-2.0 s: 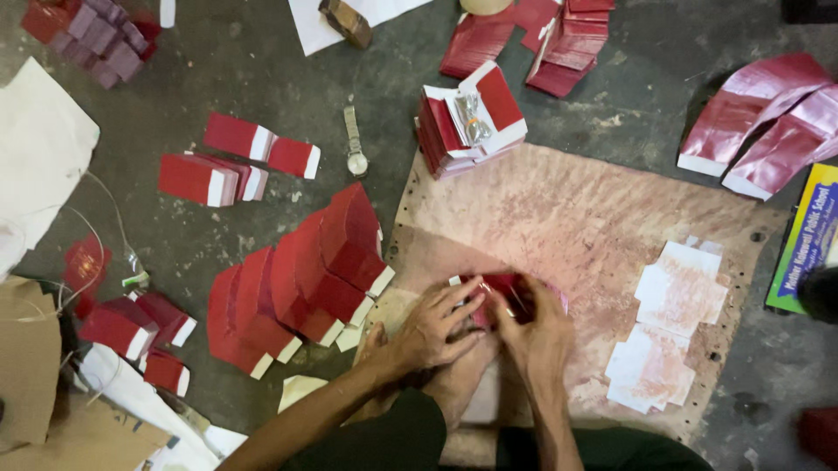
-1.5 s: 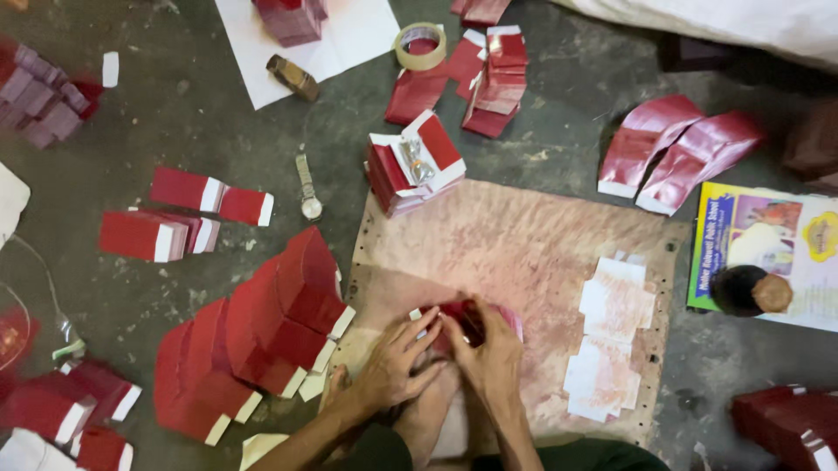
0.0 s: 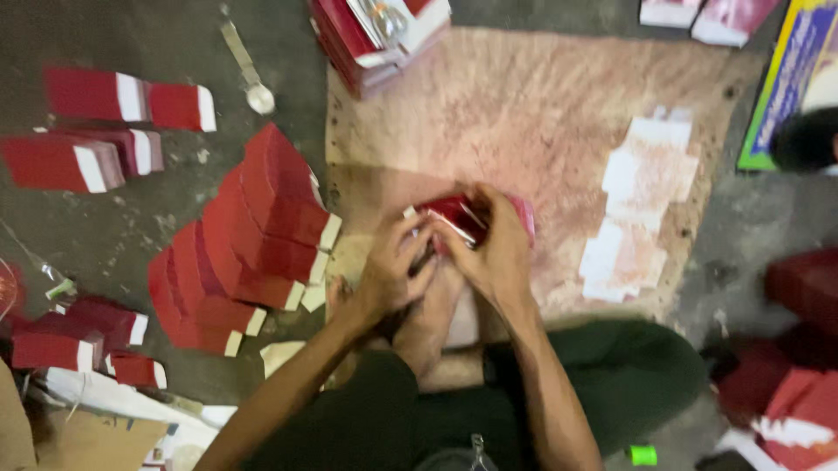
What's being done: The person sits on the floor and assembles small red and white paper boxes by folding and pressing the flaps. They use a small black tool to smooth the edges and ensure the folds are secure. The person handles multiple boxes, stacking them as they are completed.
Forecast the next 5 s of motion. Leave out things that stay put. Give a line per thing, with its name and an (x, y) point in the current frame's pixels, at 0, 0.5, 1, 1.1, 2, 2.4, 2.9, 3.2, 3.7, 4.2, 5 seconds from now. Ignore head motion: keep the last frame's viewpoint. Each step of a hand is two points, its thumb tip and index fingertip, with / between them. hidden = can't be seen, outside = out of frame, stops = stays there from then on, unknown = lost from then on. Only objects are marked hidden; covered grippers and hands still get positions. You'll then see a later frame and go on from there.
stack of long glossy red paper box blanks: (465, 218) (465, 221) (465, 220) (465, 221) (484, 230) (491, 226) (468, 224) (475, 224) (502, 219) (490, 209) (484, 260)
left hand: (438, 256)/(433, 216) (430, 255)/(429, 229) (424, 253)/(431, 226) (427, 246)/(429, 216) (463, 246)/(467, 209) (465, 224)/(473, 180) (491, 230)/(499, 227) (484, 242)/(490, 230) (470, 271)/(499, 222) (478, 273)/(463, 198) (473, 215)/(479, 199)
right hand: (445, 224)/(482, 186) (446, 230)/(470, 196) (448, 229)/(473, 196) (465, 224)/(477, 197) (511, 233)/(529, 227) (503, 225)/(550, 209) (505, 222)/(503, 201) (523, 229)/(512, 215) (481, 311)/(551, 280) (503, 246)/(526, 185) (477, 234)/(533, 190)

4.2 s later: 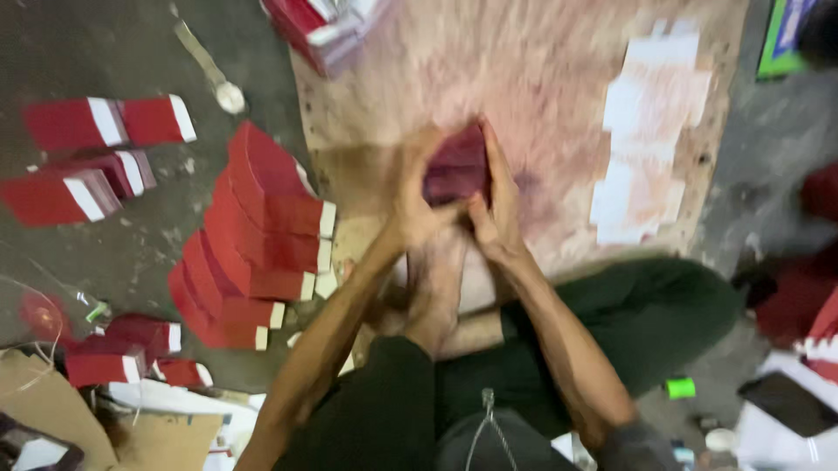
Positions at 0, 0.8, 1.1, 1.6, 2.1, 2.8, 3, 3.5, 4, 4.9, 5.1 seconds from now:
stack of long glossy red paper box blanks: (457, 166) (461, 220) (462, 175) (479, 223) (436, 182) (445, 196) (458, 183) (443, 176) (398, 211) (390, 189) (394, 188)
left hand: (461, 233)/(430, 160) (442, 176)/(445, 158) (446, 203)/(438, 174) (478, 246)/(468, 219) (446, 171)/(436, 158) (442, 202)/(451, 189) (437, 209)/(444, 184) (412, 206)/(421, 198) (354, 253)/(354, 225) (358, 224)/(369, 216) (360, 222)/(366, 205)
right hand: (473, 200)/(488, 134) (447, 194)/(491, 135) (469, 204)/(492, 135) (557, 162)/(513, 200) (489, 63)/(491, 34) (466, 200)/(480, 164) (473, 178)/(502, 126) (432, 179)/(454, 128) (405, 192)/(427, 138) (369, 220)/(379, 176) (379, 214)/(391, 165)

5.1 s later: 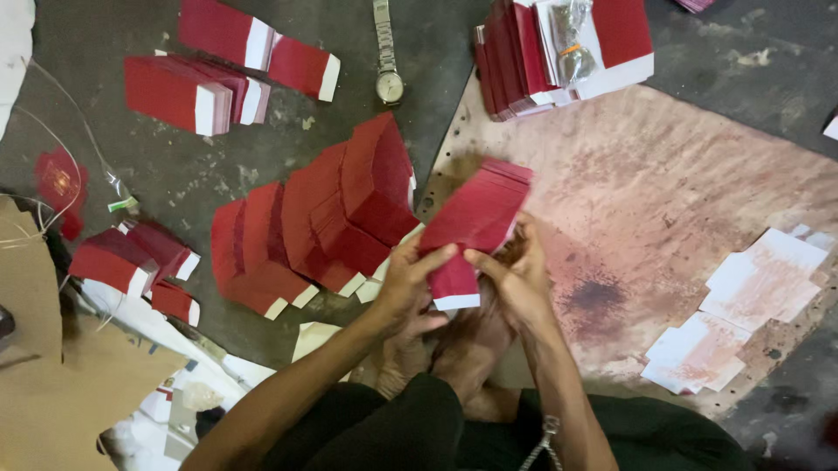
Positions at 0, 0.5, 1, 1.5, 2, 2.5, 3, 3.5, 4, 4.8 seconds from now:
stack of long glossy red paper box blanks: (471, 225) (550, 194) (621, 189) (694, 51) (704, 51) (749, 37) (749, 37) (749, 37) (749, 37) hidden
stack of small folded red paper box blanks: hidden hidden hidden outside outside outside outside (596, 123) (574, 332) (546, 333)
left hand: (445, 256)/(452, 239) (493, 344)/(493, 271) (662, 252)/(651, 126) (728, 72)/outside outside outside outside unknown
right hand: (465, 255)/(494, 213) (549, 218)/(588, 192) (635, 228)/(687, 176) (727, 231)/(817, 196) (714, 217)/(769, 196) (602, 79)/outside outside (764, 42)/(825, 3) (572, 337)/(602, 300) (552, 321)/(601, 292)

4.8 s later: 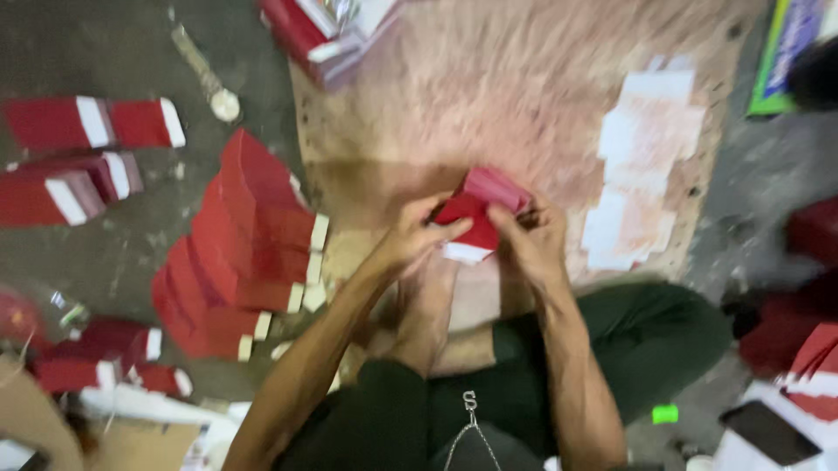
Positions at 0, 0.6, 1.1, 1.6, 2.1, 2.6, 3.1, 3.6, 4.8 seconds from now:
stack of small folded red paper box blanks: (477, 213) (465, 210) (473, 166) (423, 152) (441, 188) (454, 187) (442, 162) (445, 198) (95, 318)
left hand: (455, 213)/(459, 187) (448, 212)/(457, 205) (437, 218)/(458, 142) (453, 199)/(406, 139) (426, 182)/(430, 163) (432, 173)/(431, 153) (441, 173)/(429, 153) (439, 202)/(430, 165) (88, 322)/(78, 311)
right hand: (483, 202)/(517, 155) (473, 188)/(481, 157) (421, 263)/(457, 195) (481, 177)/(475, 126) (436, 211)/(482, 136) (460, 204)/(488, 140) (438, 208)/(447, 155) (463, 214)/(486, 152) (390, 246)/(387, 213)

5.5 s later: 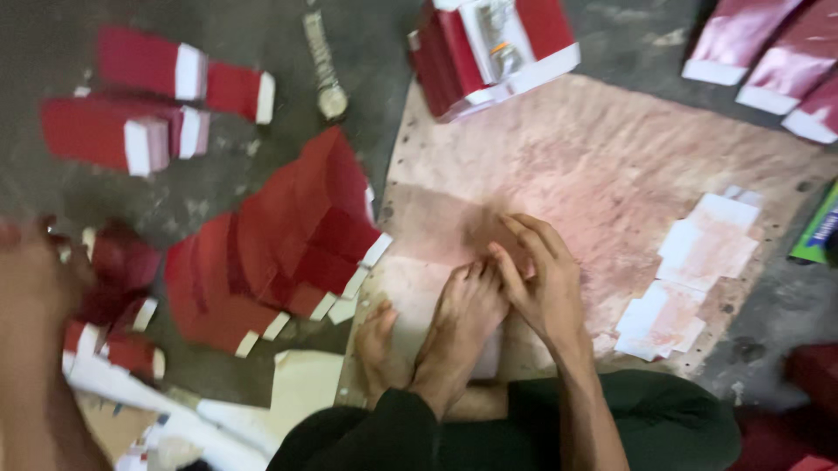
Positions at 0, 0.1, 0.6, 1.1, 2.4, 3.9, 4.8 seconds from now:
bunch of white and red paper box blanks: (545, 31) (545, 31) (542, 41) (553, 52) (597, 275) (551, 312) (547, 300)
left hand: (150, 243)/(131, 209) (196, 254)/(185, 211) (522, 106)/(510, 16) (495, 90)/(503, 12) (573, 277)/(577, 249) (552, 308)/(554, 288) (543, 319)/(536, 290)
right hand: (502, 245)/(511, 217) (536, 227)/(547, 203) (543, 37)/(551, 19) (552, 44)/(561, 28) (608, 290)/(643, 276) (559, 330)/(566, 318) (573, 325)/(577, 323)

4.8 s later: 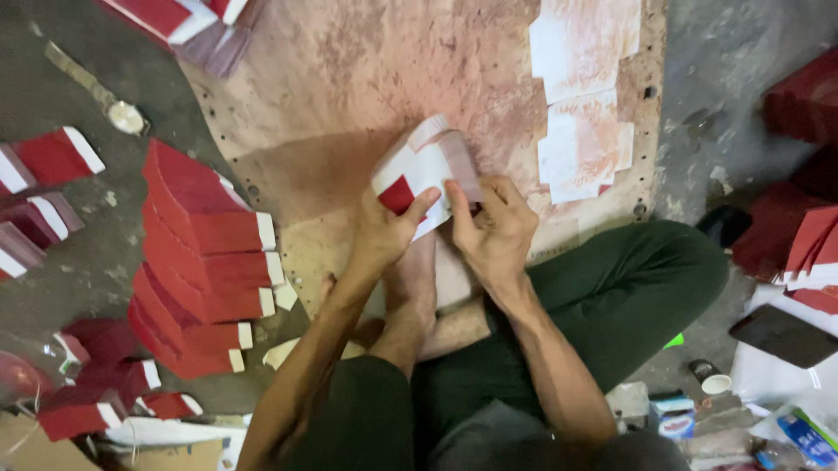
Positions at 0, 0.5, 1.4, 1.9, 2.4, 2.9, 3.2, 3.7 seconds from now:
bunch of white and red paper box blanks: (422, 177) (463, 188) (516, 159) (501, 160) (499, 162) (501, 164) (497, 149) (504, 153)
left hand: (434, 196)/(419, 172) (442, 208)/(429, 196) (487, 184)/(478, 159) (485, 192)/(459, 150) (459, 228)/(488, 196) (485, 207)/(500, 174) (482, 213)/(508, 168) (474, 220)/(504, 174)
right hand: (459, 185)/(465, 179) (472, 195)/(487, 190) (507, 179)/(530, 168) (501, 180)/(535, 158) (509, 179)/(547, 140) (513, 172)/(570, 123) (530, 178)/(591, 129) (518, 186)/(579, 133)

